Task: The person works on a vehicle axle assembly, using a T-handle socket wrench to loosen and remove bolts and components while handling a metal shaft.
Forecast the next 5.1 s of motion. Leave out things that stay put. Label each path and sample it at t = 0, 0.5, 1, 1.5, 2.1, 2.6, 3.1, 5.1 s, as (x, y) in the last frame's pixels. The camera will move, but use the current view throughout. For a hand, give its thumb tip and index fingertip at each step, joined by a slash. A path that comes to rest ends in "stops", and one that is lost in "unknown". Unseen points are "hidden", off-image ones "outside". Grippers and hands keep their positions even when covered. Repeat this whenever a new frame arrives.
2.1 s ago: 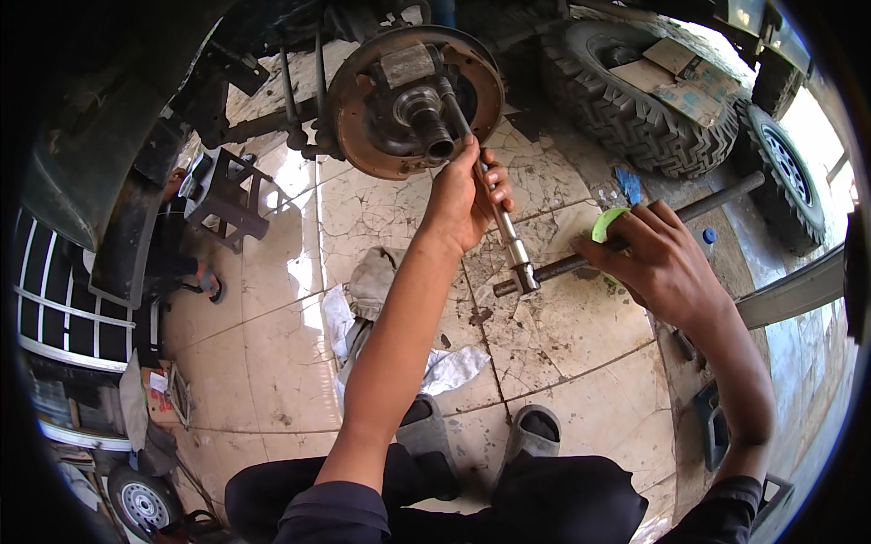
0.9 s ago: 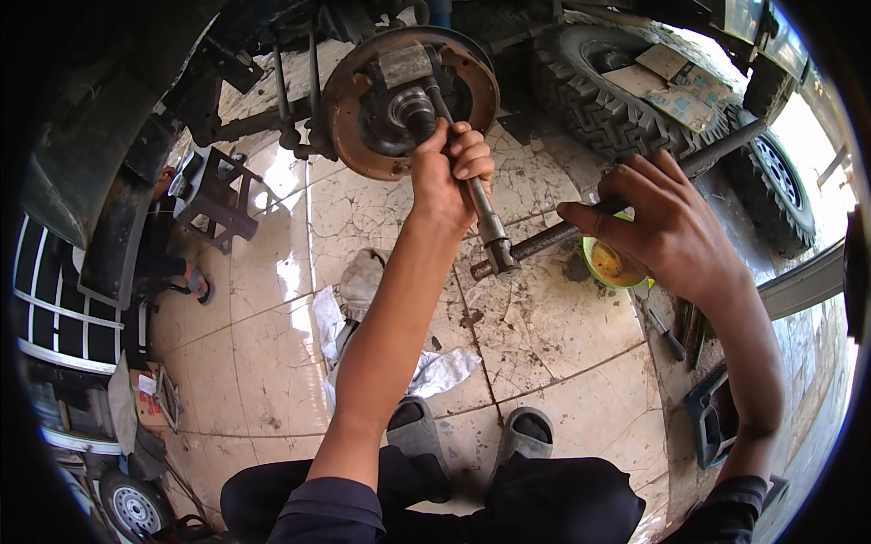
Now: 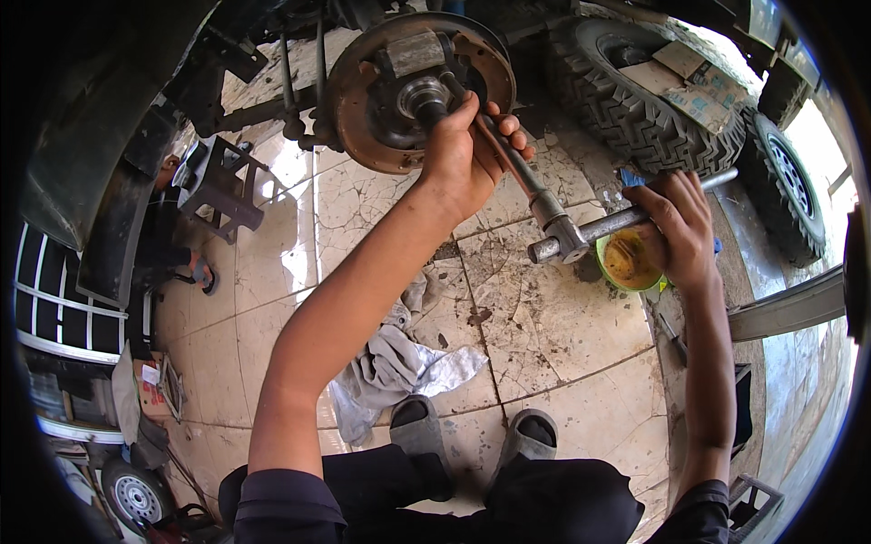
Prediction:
metal T-handle socket wrench: (547, 209) (549, 236) (582, 280) (541, 232) (546, 214) (545, 234) (523, 236) (539, 224)
left hand: (474, 90)/(496, 108) (511, 174)/(497, 149) (563, 215)/(529, 207) (536, 154)/(508, 158) (536, 138)/(502, 144) (542, 146)/(507, 158) (534, 135)/(496, 156) (538, 138)/(507, 150)
right hand: (631, 221)/(633, 189) (501, 298)/(484, 297) (561, 314)/(567, 323) (618, 205)/(649, 225) (644, 162)/(652, 169) (568, 226)/(587, 263) (523, 262)/(519, 265) (606, 167)/(650, 177)

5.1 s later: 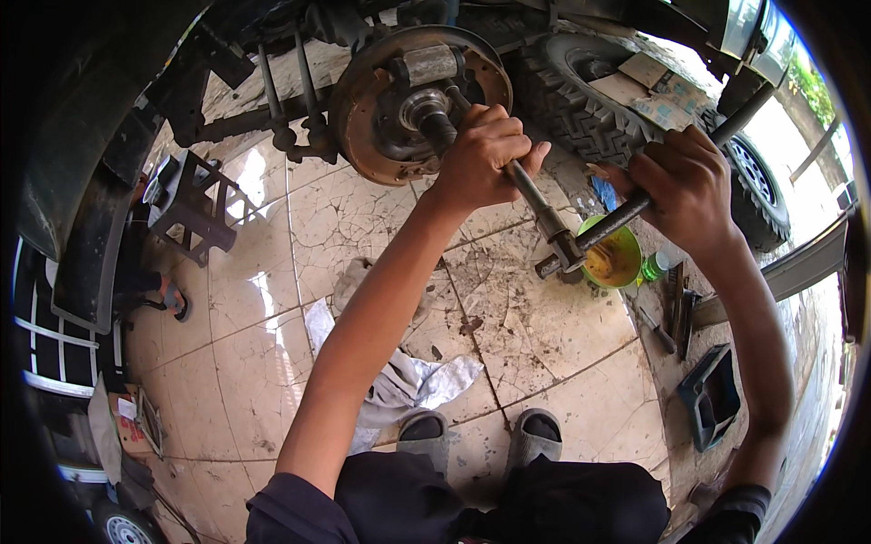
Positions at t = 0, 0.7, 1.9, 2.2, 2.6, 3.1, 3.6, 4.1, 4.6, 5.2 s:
metal T-handle socket wrench: (551, 227) (562, 241) (553, 258) (544, 264) (543, 268) (569, 304) (517, 342) (473, 301) (486, 286) (514, 283)
left hand: (543, 150)/(515, 161) (538, 160)/(513, 172) (481, 142)/(504, 176) (482, 140)/(501, 174) (482, 138)/(500, 173) (497, 159)/(529, 200) (449, 202)/(476, 221) (426, 193)/(443, 208) (436, 186)/(450, 200) (444, 186)/(462, 200)
right hand: (613, 175)/(649, 181) (672, 154)/(703, 170) (631, 208)/(642, 233) (615, 222)/(622, 250) (604, 232)/(610, 258) (633, 239)/(636, 267) (661, 240)/(682, 273) (619, 196)/(651, 224) (618, 174)/(650, 198) (453, 329)/(460, 355)

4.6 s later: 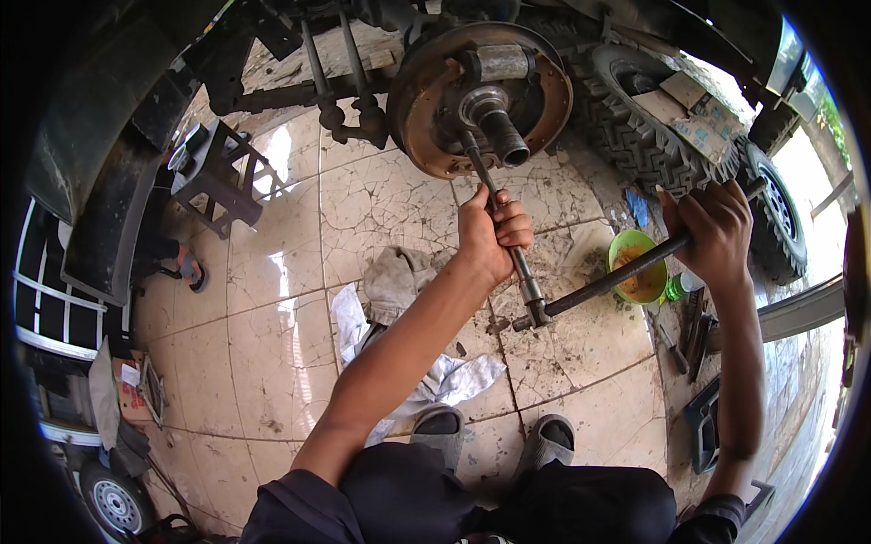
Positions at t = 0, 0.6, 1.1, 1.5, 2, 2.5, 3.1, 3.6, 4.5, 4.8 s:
metal T-handle socket wrench: (531, 291) (550, 288) (543, 291) (547, 282) (553, 285) (562, 279) (548, 283) (539, 284) (533, 293) (530, 296)
left hand: (485, 184)/(501, 200) (493, 185)/(511, 201) (513, 197)/(525, 220) (456, 274)/(455, 301) (433, 374)/(426, 384) (472, 365)/(452, 377) (487, 315)/(489, 320) (518, 204)/(530, 222) (490, 181)/(511, 196) (497, 186)/(513, 206)
right hand: (670, 198)/(696, 225) (481, 327)/(485, 354) (408, 340)/(409, 364) (415, 340)/(416, 363) (549, 315)/(528, 299) (566, 286)/(552, 283) (553, 267)/(534, 279) (564, 263)/(541, 259) (544, 283)/(559, 309) (537, 284)/(548, 308)

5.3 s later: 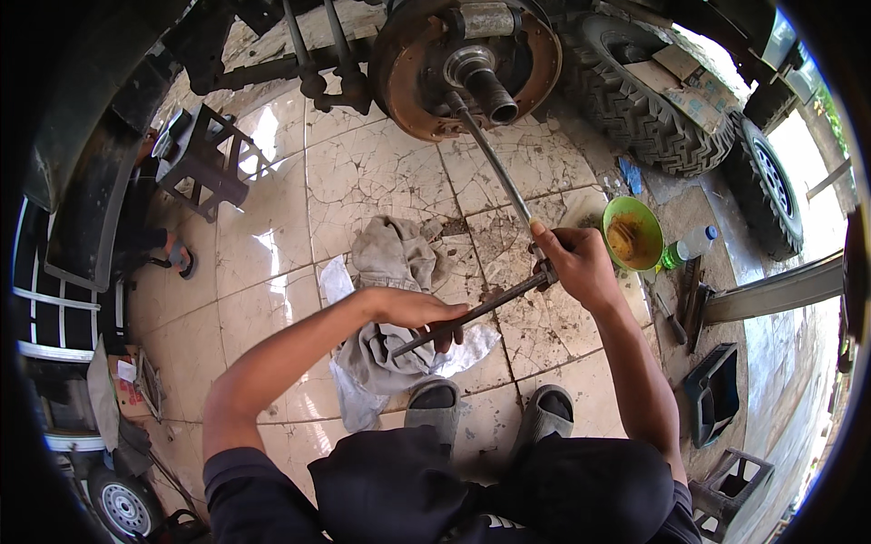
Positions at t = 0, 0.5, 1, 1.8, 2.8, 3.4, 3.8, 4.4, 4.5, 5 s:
left hand: (466, 298)/(467, 327) (376, 321)/(446, 285) (615, 238)/(621, 213) (498, 174)/(516, 183) (494, 167)/(526, 167) (511, 185)/(525, 193) (511, 187)/(524, 198) (528, 189)/(542, 211) (529, 189)/(543, 211) (520, 193)/(531, 217)
right hand: (531, 229)/(540, 256) (535, 233)/(504, 251) (548, 253)/(546, 235) (542, 288)/(589, 268) (572, 238)/(528, 230) (587, 243)/(537, 241) (584, 242)/(559, 262) (595, 233)/(566, 245) (597, 231)/(567, 243) (648, 205)/(622, 214)

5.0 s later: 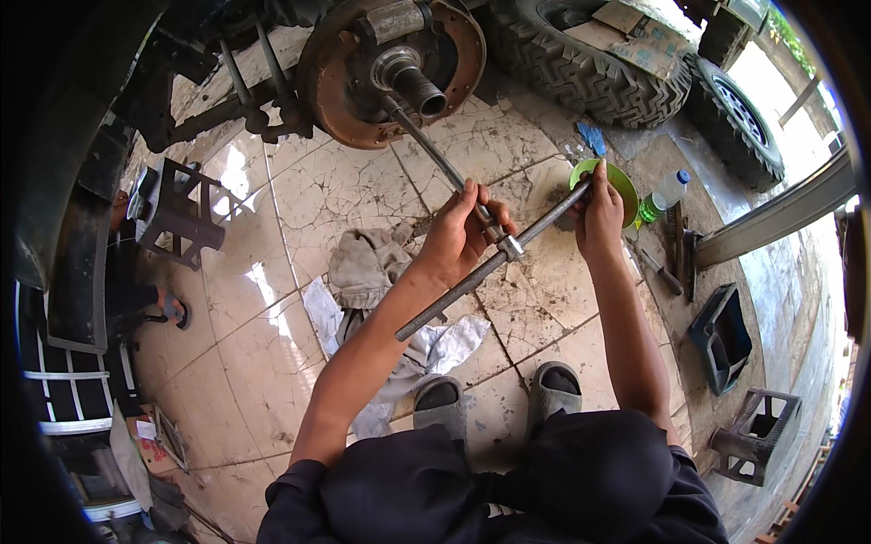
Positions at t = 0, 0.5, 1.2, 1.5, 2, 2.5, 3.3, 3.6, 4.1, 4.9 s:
metal T-handle socket wrench: (498, 235) (494, 237) (503, 237) (480, 247) (478, 245) (488, 239) (466, 229) (476, 234) (452, 231) (458, 231)
left hand: (465, 181)/(482, 202) (463, 186)/(480, 202) (447, 176)/(474, 191) (444, 178)/(461, 188) (444, 172)/(467, 178) (435, 154)/(472, 159) (426, 159)/(445, 173) (393, 170)/(458, 175) (313, 293)/(424, 308) (607, 156)/(583, 206)
right hand: (604, 163)/(579, 178) (503, 267)/(519, 215) (503, 220)/(480, 217) (497, 231)/(449, 239) (457, 260)/(481, 213) (501, 215)/(475, 220) (474, 274)/(453, 226) (471, 267)/(463, 231) (452, 266)/(455, 244) (476, 234)/(467, 240)

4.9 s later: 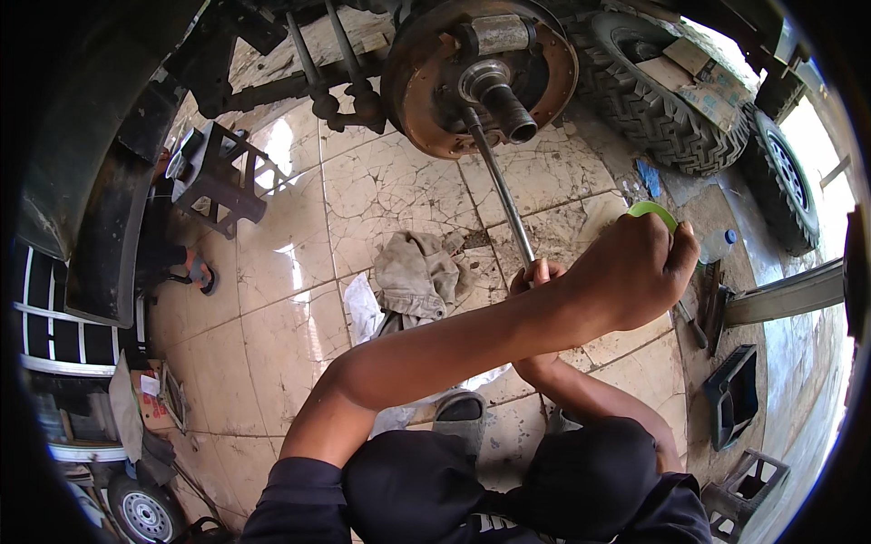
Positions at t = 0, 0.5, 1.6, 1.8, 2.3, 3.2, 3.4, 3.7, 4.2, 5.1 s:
metal T-handle socket wrench: (531, 265) (542, 302) (537, 262) (541, 262) (541, 264) (546, 268) (543, 268) (551, 274) (549, 282) (543, 274)
left hand: (690, 230)/(655, 269) (483, 195)/(486, 174) (492, 244)/(526, 251) (504, 313)/(530, 332) (447, 282)/(498, 285) (396, 308)/(410, 352) (380, 299)/(404, 342) (376, 290)/(403, 340) (353, 307)/(391, 350) (471, 298)/(499, 325)
right hand: (542, 267)/(531, 270) (531, 319)/(536, 273) (546, 281)/(529, 232) (547, 281)/(530, 229) (543, 282)/(538, 252) (542, 304)/(542, 288) (539, 307)/(533, 284) (586, 264)/(589, 247) (593, 281)/(596, 278) (599, 261)/(610, 264)

